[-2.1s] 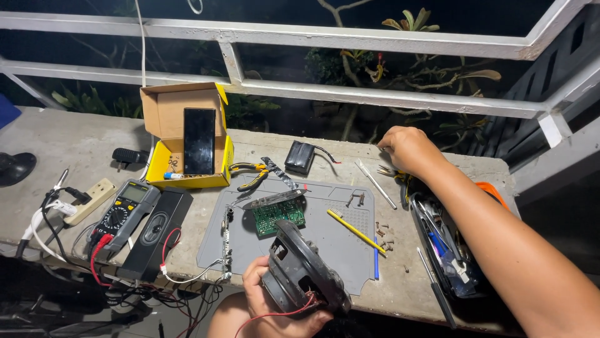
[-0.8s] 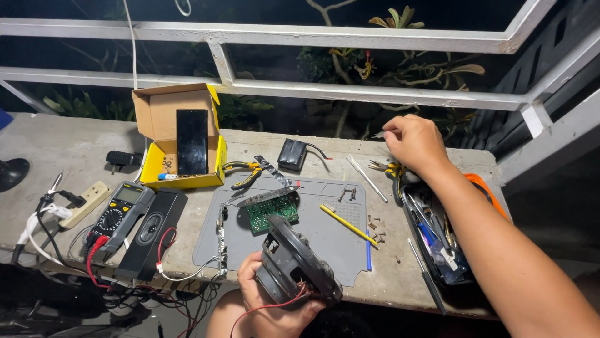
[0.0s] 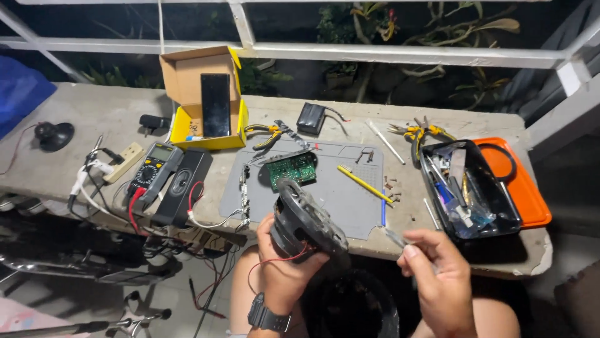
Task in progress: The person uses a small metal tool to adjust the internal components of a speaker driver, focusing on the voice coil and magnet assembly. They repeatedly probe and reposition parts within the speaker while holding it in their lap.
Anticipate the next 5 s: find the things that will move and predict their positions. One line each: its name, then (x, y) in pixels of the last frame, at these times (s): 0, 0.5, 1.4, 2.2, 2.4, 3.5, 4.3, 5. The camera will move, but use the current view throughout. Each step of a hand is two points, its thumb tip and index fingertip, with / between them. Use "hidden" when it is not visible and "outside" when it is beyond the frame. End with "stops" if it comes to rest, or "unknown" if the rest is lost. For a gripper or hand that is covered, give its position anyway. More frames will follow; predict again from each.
black speaker driver with red wires: (306, 223) (311, 233) (340, 202) (342, 204) (341, 205) (340, 206) (336, 208) (335, 209)
metal tweezers: (410, 249) (393, 265) (419, 221) (407, 219) (404, 219) (400, 221) stops
left hand: (326, 256)/(275, 218) (337, 263)/(279, 225) (366, 233)/(309, 203) (371, 230)/(312, 207) (371, 230)/(312, 209) (372, 227)/(311, 209) (371, 235)/(307, 211) (368, 235)/(305, 211)
right hand: (409, 249)/(405, 237) (389, 265)/(386, 253) (415, 223)/(420, 216) (398, 214)/(401, 211) (395, 215)/(397, 212) stops

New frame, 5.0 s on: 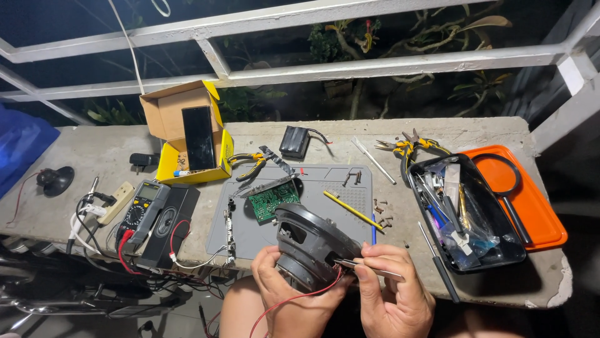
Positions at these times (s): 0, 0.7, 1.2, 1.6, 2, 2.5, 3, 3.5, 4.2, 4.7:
black speaker driver with red wires: (311, 248) (311, 248) (312, 243) (314, 234) (315, 234) (313, 235) stops
metal tweezers: (370, 269) (362, 270) (375, 264) (374, 247) (364, 241) (370, 239) (404, 222) (426, 170) (384, 114) (389, 122)
right hand: (363, 265)/(367, 260) (350, 264)/(353, 259) (371, 260)/(372, 260) (371, 244)/(374, 244) (360, 242)/(365, 239) (369, 239)/(373, 236) (408, 222)/(407, 217) (435, 163)/(431, 161) (390, 105)/(386, 111) (393, 117)/(391, 123)

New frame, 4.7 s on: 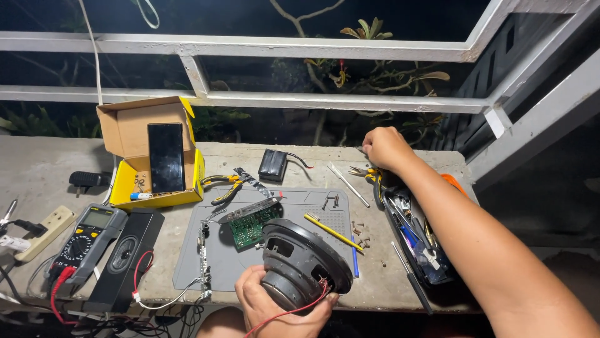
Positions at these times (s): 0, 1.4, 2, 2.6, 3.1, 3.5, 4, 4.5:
black speaker driver with red wires: (302, 263) (302, 265) (302, 265) (294, 264) (322, 288) (324, 296) (314, 303) (317, 305)
metal tweezers: (362, 150) (373, 152) (378, 152) (379, 217) (380, 316) (384, 330) outside (381, 323)
left hand: (334, 294)/(265, 272) (332, 298)/(266, 274) (332, 299)/(266, 273) (326, 296)/(259, 272) (330, 305)/(304, 289) (334, 324)/(304, 301) outside/(303, 298) outside/(306, 314)
right hand: (366, 146)/(364, 151) (380, 155)/(372, 150) (390, 154)/(379, 150) (378, 195)/(376, 198) (359, 318)/(365, 301) (362, 327)/(372, 311) (349, 334)/(358, 318) (362, 319)/(372, 304)

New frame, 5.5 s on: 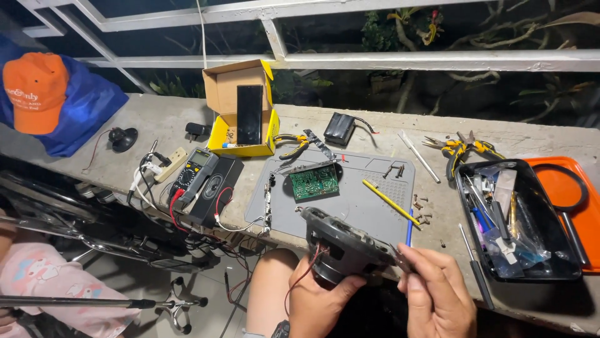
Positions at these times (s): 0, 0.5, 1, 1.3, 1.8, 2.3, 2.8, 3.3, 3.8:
metal tweezers: (406, 265) (415, 310) (378, 294) (353, 302) (352, 298) (350, 293) (358, 294) (361, 302) (359, 300)
left hand: (364, 275)/(337, 253) (368, 281)/(335, 259) (358, 281)/(336, 256) (349, 281)/(334, 263) stops
right hand: (414, 272)/(400, 249) outside/(403, 288) (368, 297)/(370, 281) (343, 299)/(348, 294) (342, 289)/(349, 288) (342, 288)/(346, 287) (345, 287)/(351, 284) (350, 295)/(356, 295) (350, 295)/(358, 296)

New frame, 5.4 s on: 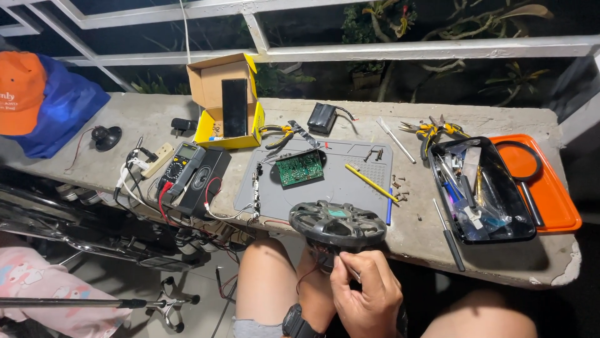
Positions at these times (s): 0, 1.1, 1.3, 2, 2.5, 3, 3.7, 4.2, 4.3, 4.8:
black speaker driver with red wires: hidden (335, 233) (335, 232) (332, 234) (336, 234) (335, 233) (338, 228) (339, 222) (336, 221) (315, 220)
metal tweezers: (349, 269) (349, 273) (351, 275) (356, 279) (355, 278) (365, 283) (409, 269) (418, 267) (410, 269) (375, 269)
right hand: (341, 256)/(343, 258) (337, 259)/(343, 261) (341, 263)/(345, 264) (346, 270)/(350, 271) (343, 270)/(346, 269) (356, 272)/(359, 273) (403, 262)/(410, 259) (406, 270)/(414, 264) (400, 271)/(407, 266) (369, 270)/(374, 263)

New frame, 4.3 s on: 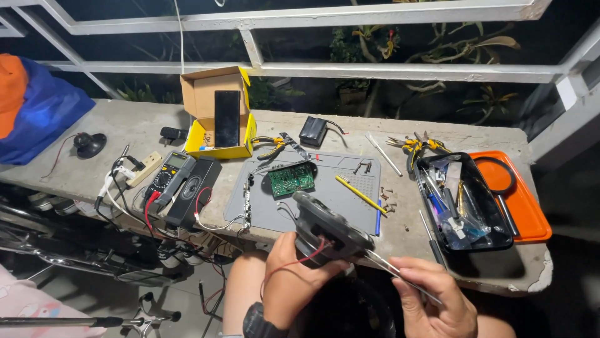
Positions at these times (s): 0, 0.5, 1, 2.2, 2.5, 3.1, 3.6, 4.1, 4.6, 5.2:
black speaker driver with red wires: (330, 231) (310, 230) (330, 274) (328, 285) (326, 286) (323, 302) (315, 308) (307, 311) stops
metal tweezers: (404, 277) (372, 276) (383, 281) (403, 291) (400, 305) (418, 310) (410, 321) outside outside outside
left hand: (345, 265)/(311, 245) (308, 255)/(297, 217) (309, 261)/(317, 247) (325, 247)/(298, 279) (306, 246)/(316, 266) (309, 275)/(307, 283) (300, 282)/(305, 280) (291, 296)/(299, 267) (299, 306)/(296, 269) (303, 310)/(298, 266)
right hand: (395, 278)/(401, 273) (366, 278)/(371, 271) (392, 290)/(395, 278) (404, 291)/(395, 281) (403, 307)/(402, 297) (425, 312)/(418, 302) (416, 323)/(409, 312) outside/(381, 330) outside/(372, 335) outside

